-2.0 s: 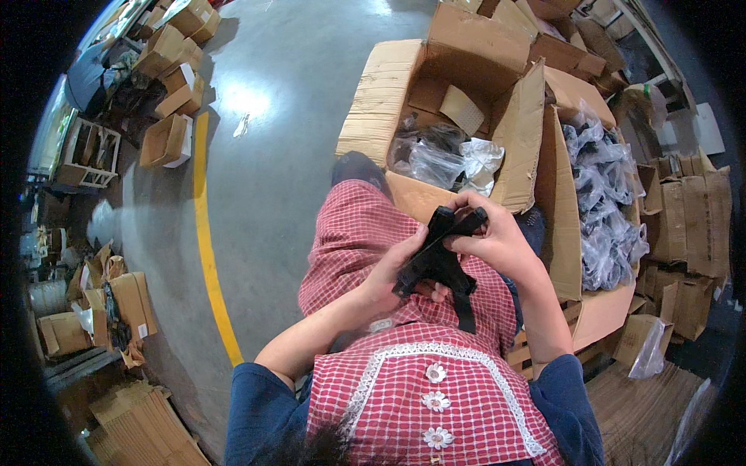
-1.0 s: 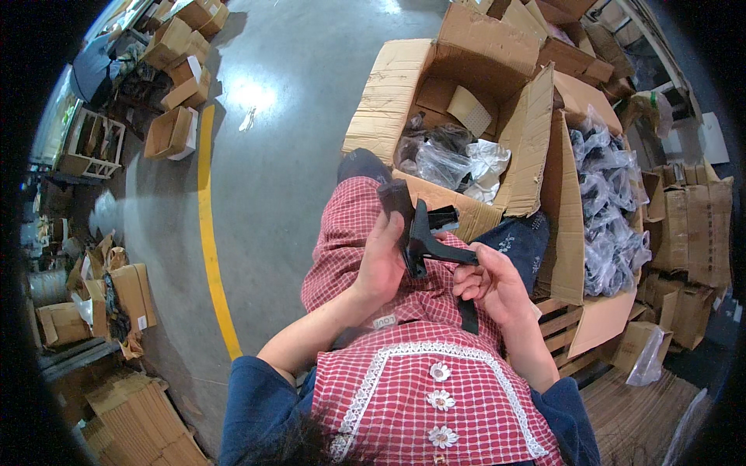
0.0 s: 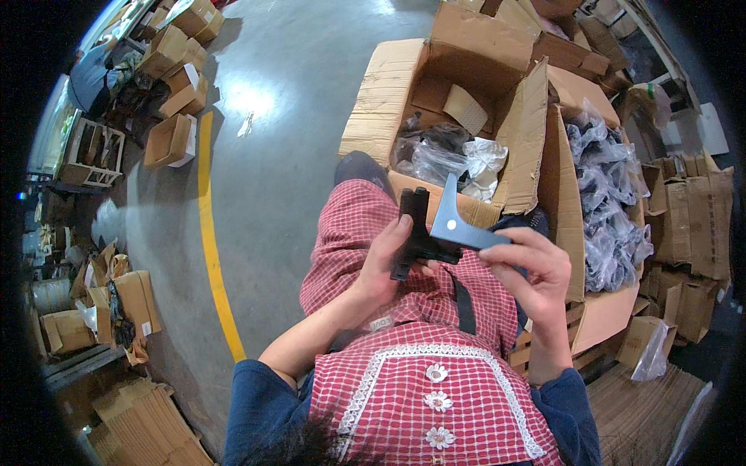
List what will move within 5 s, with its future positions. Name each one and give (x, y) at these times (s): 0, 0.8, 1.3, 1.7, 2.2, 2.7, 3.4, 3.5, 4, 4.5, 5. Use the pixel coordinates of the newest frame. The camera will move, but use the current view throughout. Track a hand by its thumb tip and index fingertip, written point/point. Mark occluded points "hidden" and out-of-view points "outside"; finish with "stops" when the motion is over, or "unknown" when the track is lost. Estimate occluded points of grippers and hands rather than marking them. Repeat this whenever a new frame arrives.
stack of black metal corner brackets: (436, 235) (433, 240) (445, 241) (483, 209) (504, 213) (488, 199) (492, 198) (501, 214) (525, 223) (552, 215) (521, 202)
clear plastic bag: (436, 163) (436, 163) (436, 163) (436, 163) (436, 163) (437, 166) (482, 158) (473, 157) (470, 114) (480, 167) (486, 236)
left hand: (401, 217)/(433, 228) (417, 249)/(439, 251) (397, 210)/(448, 254) (427, 196)/(442, 203) (440, 137)/(439, 130) (428, 147)/(426, 139) (455, 142)/(461, 135) (455, 134)/(456, 133) (485, 144)/(493, 145) (452, 158)/(443, 154) (479, 193)/(471, 203)
right hand: (500, 274)/(492, 255) (453, 295)/(417, 269) (461, 228)/(448, 218) (485, 208)/(471, 192) (497, 202)/(485, 193) (491, 202)/(484, 187) (503, 208)/(501, 191) (509, 218)/(507, 197) (535, 226)/(526, 170) (561, 235)/(566, 222) (541, 229)/(543, 221)

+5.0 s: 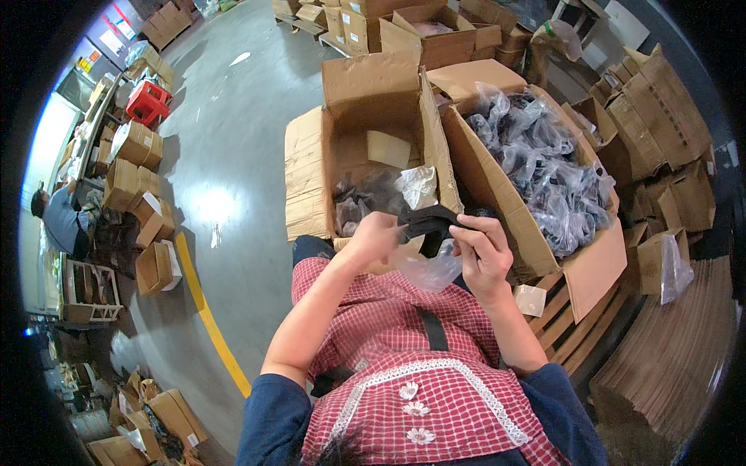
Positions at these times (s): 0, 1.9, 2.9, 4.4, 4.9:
stack of black metal corner brackets: (429, 224) (434, 281) (430, 330) (517, 96) (511, 114)
clear plastic bag: (424, 263) (446, 292) (426, 307) (515, 93) (510, 110)
left hand: (404, 229)/(403, 239) (413, 284)/(419, 275) (419, 333)/(423, 273) (392, 269)/(393, 264) (399, 273)/(398, 267)
right hand: (461, 236)/(455, 230) (429, 281)/(421, 273) (478, 271)/(483, 232) (524, 88)/(523, 82) (523, 105)/(519, 97)

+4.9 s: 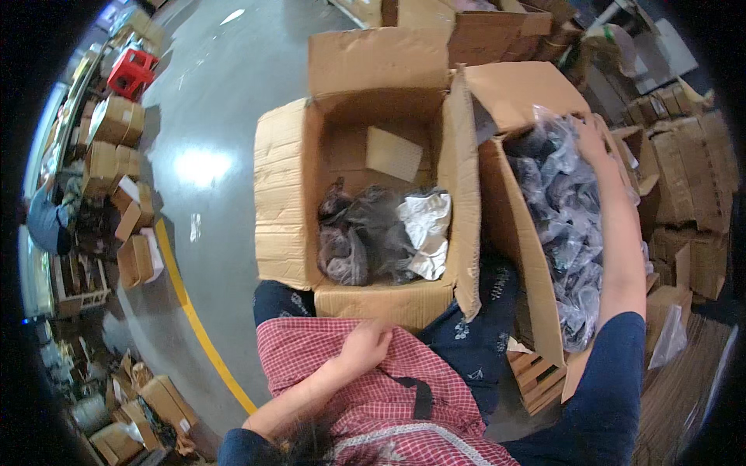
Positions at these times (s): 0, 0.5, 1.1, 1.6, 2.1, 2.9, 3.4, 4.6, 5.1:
stack of black metal corner brackets: hidden hidden hidden (362, 174) (334, 221) (376, 240) (404, 211) (411, 217) (375, 255)
clear plastic bag: hidden hidden hidden (378, 177) (357, 221) (386, 250) (407, 239) (423, 259) (429, 225)
left hand: (390, 336)/(389, 326) (396, 289)/(387, 263) (362, 262)/(362, 254) (349, 235)/(347, 229) (343, 241)/(334, 206) (351, 228)/(360, 233) (355, 233)/(370, 241) (367, 267)/(367, 237) (359, 273)/(358, 224)
right hand: (575, 131)/(572, 118) (360, 187)/(344, 176) (337, 218)/(339, 204) (372, 189)/(370, 175) (374, 241)/(372, 233) (383, 233)/(382, 231) (429, 204)/(427, 205) (442, 202)/(437, 203) (399, 246)/(388, 247)

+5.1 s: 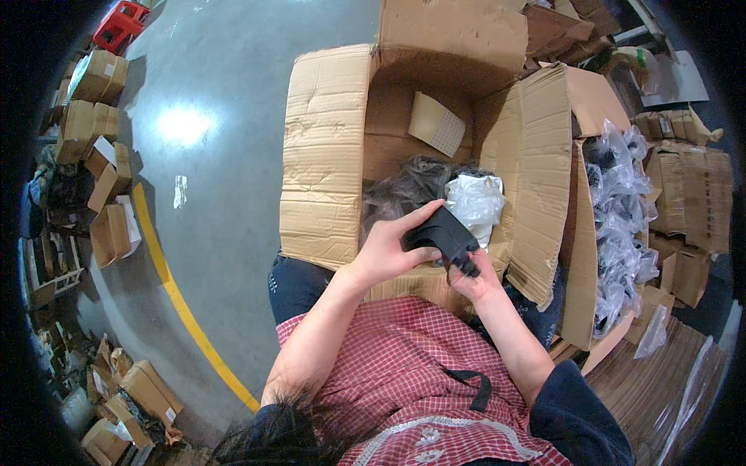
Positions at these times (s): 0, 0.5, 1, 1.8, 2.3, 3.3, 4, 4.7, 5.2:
stack of black metal corner brackets: (443, 236) (430, 203) (412, 186) (465, 249) (460, 233) (398, 184) (390, 315) (385, 405) (386, 409)
clear plastic bag: (471, 205) (442, 162) (397, 137) (390, 132) stops
yellow sheet of small stickers: (437, 123) (437, 123) (437, 123) (437, 123) (437, 123) (436, 124) (460, 356) (459, 440) (438, 421)
left hand: (435, 258)/(438, 201) (432, 222)/(412, 190) (416, 205)/(394, 178) (449, 258)/(447, 270) (450, 259)/(455, 270) (409, 209)/(413, 216) (391, 357)/(410, 343) (408, 432)/(416, 421) (402, 432)/(412, 422)
right hand: (461, 228)/(447, 227) (466, 219)/(450, 210) (460, 215)/(458, 192) (483, 255)/(456, 216) (469, 228)/(462, 203) (449, 114)/(449, 109) (471, 355)/(465, 347) (455, 432)/(461, 420) (436, 446)/(432, 418)

